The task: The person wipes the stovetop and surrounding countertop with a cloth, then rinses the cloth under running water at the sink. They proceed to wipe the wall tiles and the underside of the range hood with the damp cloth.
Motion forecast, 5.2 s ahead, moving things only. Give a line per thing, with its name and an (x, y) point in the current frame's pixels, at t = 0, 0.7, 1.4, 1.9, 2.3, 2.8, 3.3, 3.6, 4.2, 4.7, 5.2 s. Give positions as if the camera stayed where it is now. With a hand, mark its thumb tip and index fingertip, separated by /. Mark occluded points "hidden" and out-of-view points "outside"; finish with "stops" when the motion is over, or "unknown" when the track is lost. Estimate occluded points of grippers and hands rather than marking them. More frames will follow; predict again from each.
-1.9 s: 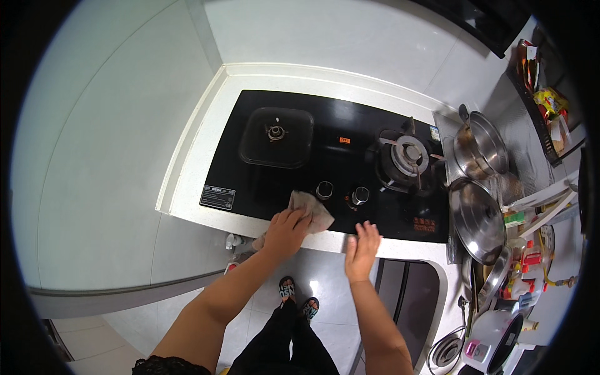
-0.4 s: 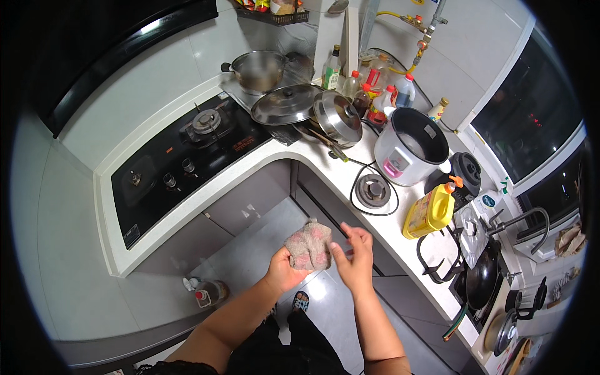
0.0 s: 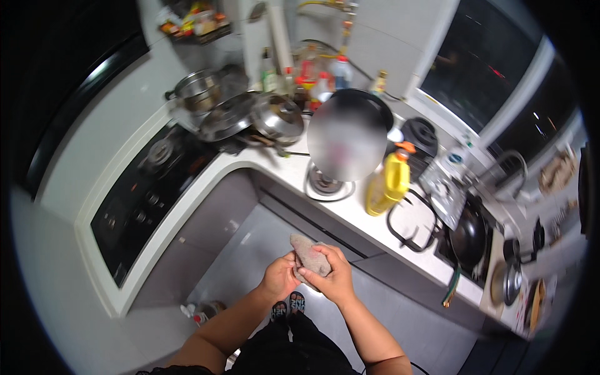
gray and pink cloth: (310, 258) (462, 306) (467, 301) (478, 282) (469, 294) (459, 303) (476, 347) (491, 354) (502, 330) (497, 331) (504, 321)
black wok with green handle: (467, 236) (467, 236) (472, 232) (486, 234) (484, 251) (498, 261) (515, 329) (518, 336) (521, 307) (521, 304) (521, 301)
left hand: (291, 259)/(308, 252) (447, 283)/(440, 284) (465, 286)/(458, 286) (489, 280)/(487, 279) (481, 289)/(479, 288) (469, 303)/(470, 300) (488, 346)/(487, 346) (499, 351)/(498, 350) (508, 331)/(507, 329) (502, 328)/(499, 327) (487, 301)/(482, 292)
right hand: (303, 272)/(316, 248) (475, 295)/(466, 287) (476, 291)/(468, 285) (489, 267)/(476, 272) (477, 272)/(468, 276) (475, 282)/(467, 286) (493, 338)/(486, 336) (503, 344)/(497, 345) (509, 321)/(506, 322) (503, 324)/(499, 323) (513, 314)/(506, 307)

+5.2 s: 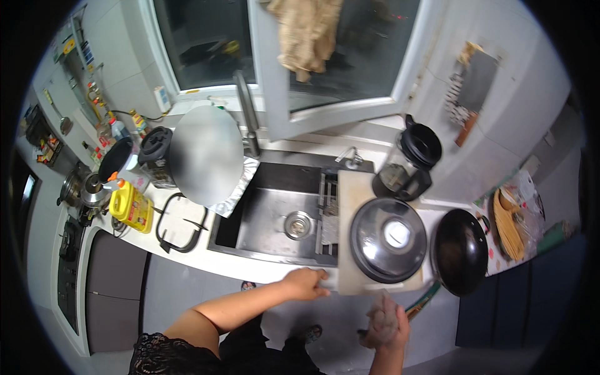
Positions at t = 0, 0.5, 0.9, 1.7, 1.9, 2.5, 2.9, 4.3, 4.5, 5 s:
gray and pink cloth: (382, 321) (264, 215) (268, 201) (276, 213) (278, 218) (274, 208) (277, 220) (269, 207) (271, 202) (277, 210)
left hand: (328, 292)/(323, 277) (244, 157)/(246, 152) (241, 147)/(244, 138) (252, 166)/(249, 158) (277, 200)/(284, 208) (271, 206)/(271, 194) (237, 138)/(232, 142) (235, 131)/(232, 134) (249, 159)/(245, 159) (270, 199)/(274, 196)
right hand: (402, 304)/(380, 293) (280, 196)/(275, 198) (285, 184)/(276, 188) (287, 198)/(279, 204) (290, 201)/(287, 205) (279, 203)/(278, 203) (284, 213)/(287, 212) (273, 200)/(276, 197) (274, 195)/(279, 192) (282, 195)/(281, 197)

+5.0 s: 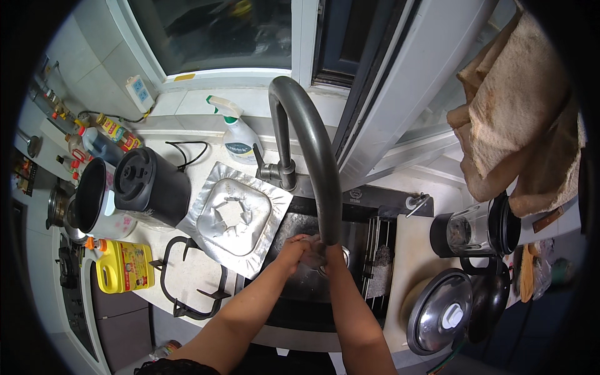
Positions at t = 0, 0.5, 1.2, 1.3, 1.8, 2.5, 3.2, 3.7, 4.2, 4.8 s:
gray and pink cloth: (314, 253) (308, 248) (310, 258) (312, 259) (309, 244) (318, 240) (311, 247) (310, 240) (309, 247) (314, 252)
left hand: (307, 242)/(310, 236) (303, 235)/(310, 238) (305, 242)/(303, 245) (306, 247)/(303, 239) (302, 249)/(304, 238) (312, 238)/(318, 231) (307, 239)/(313, 231) (304, 227)/(311, 221) (315, 237)/(318, 236) (292, 235)/(286, 245)
right hand: (320, 233)/(317, 231) (310, 242)/(312, 241) (315, 246)/(317, 249) (318, 244)/(320, 242) (309, 253)/(316, 241) (318, 255)/(320, 254) (335, 245)/(341, 238) (327, 251)/(330, 241) (319, 247)/(317, 233) (338, 228)/(329, 232)

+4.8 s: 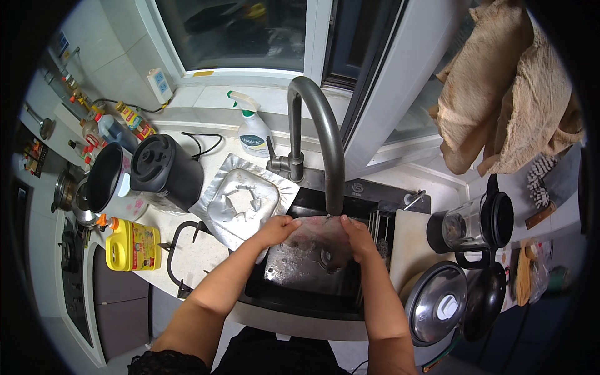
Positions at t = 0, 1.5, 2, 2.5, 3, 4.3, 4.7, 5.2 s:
left hand: (299, 223)/(292, 232) (308, 229)/(320, 228) (305, 226)/(318, 228) (306, 227)/(317, 232) (308, 232)/(308, 226) (322, 240)/(318, 231) (312, 230)/(309, 227) (287, 207)/(294, 210)
right hand: (341, 218)/(333, 222) (323, 234)/(329, 226) (315, 232)/(320, 235) (314, 234)/(317, 237) (319, 231)/(314, 224) (325, 222)/(318, 221) (327, 226)/(328, 222) (343, 231)/(344, 219)

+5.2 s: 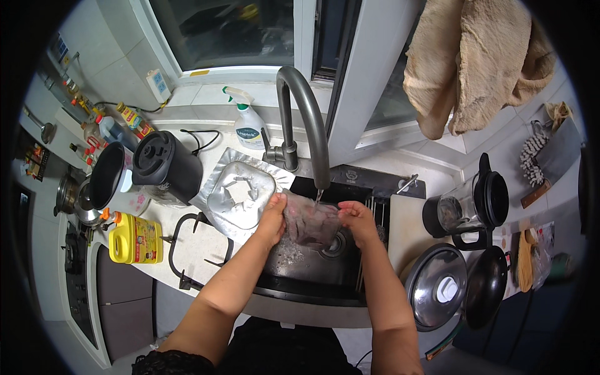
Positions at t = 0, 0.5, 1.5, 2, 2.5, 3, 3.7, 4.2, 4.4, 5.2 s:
gray and pink cloth: (310, 221) (301, 213) (341, 216) (334, 216) (306, 230) (321, 214) (308, 225) (315, 238) (314, 239) (309, 244)
left hand: (283, 195)/(289, 198) (265, 191)/(273, 189) (299, 194)/(304, 195) (300, 237)/(304, 233) (319, 278)/(320, 273) (331, 257)/(330, 251) (291, 197)/(300, 197) (309, 215)/(322, 222) (313, 219)/(325, 225) (310, 219)/(319, 225)
right hand: (338, 216)/(338, 205) (342, 219)/(339, 213) (387, 209)/(380, 210) (367, 199)/(358, 199) (319, 192)/(306, 195) (337, 181)/(322, 177) (318, 237)/(321, 229) (318, 226)/(319, 227) (311, 230)/(313, 233) (305, 227)/(309, 234)

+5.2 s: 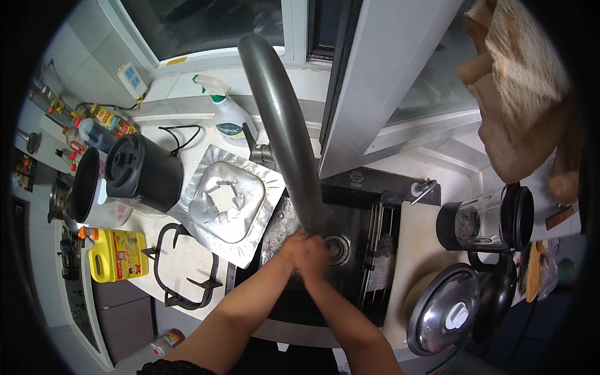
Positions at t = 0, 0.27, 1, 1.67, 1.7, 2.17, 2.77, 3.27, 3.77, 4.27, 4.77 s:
gray and pink cloth: (307, 255) (305, 256) (312, 237) (313, 247) (311, 250) (306, 241) (308, 243) (307, 242) (312, 230) (302, 243) (287, 255)
left hand: (308, 227)/(318, 233) (312, 227)/(321, 227) (296, 234)/(306, 236) (307, 230)/(319, 231) (307, 231)/(318, 232) (305, 236)/(313, 235) (308, 229)/(317, 229) (303, 230)/(313, 233) (312, 245)/(308, 217) (298, 224)/(308, 228) (295, 231)/(303, 234)
right hand: (302, 238)/(306, 245) (310, 228)/(313, 234) (314, 225)/(313, 225) (317, 240)/(322, 240) (316, 241)/(321, 242) (297, 257)/(301, 257) (309, 236)/(313, 241) (301, 248)/(303, 249) (315, 221)/(311, 221) (306, 240)/(313, 240) (288, 245)/(294, 251)

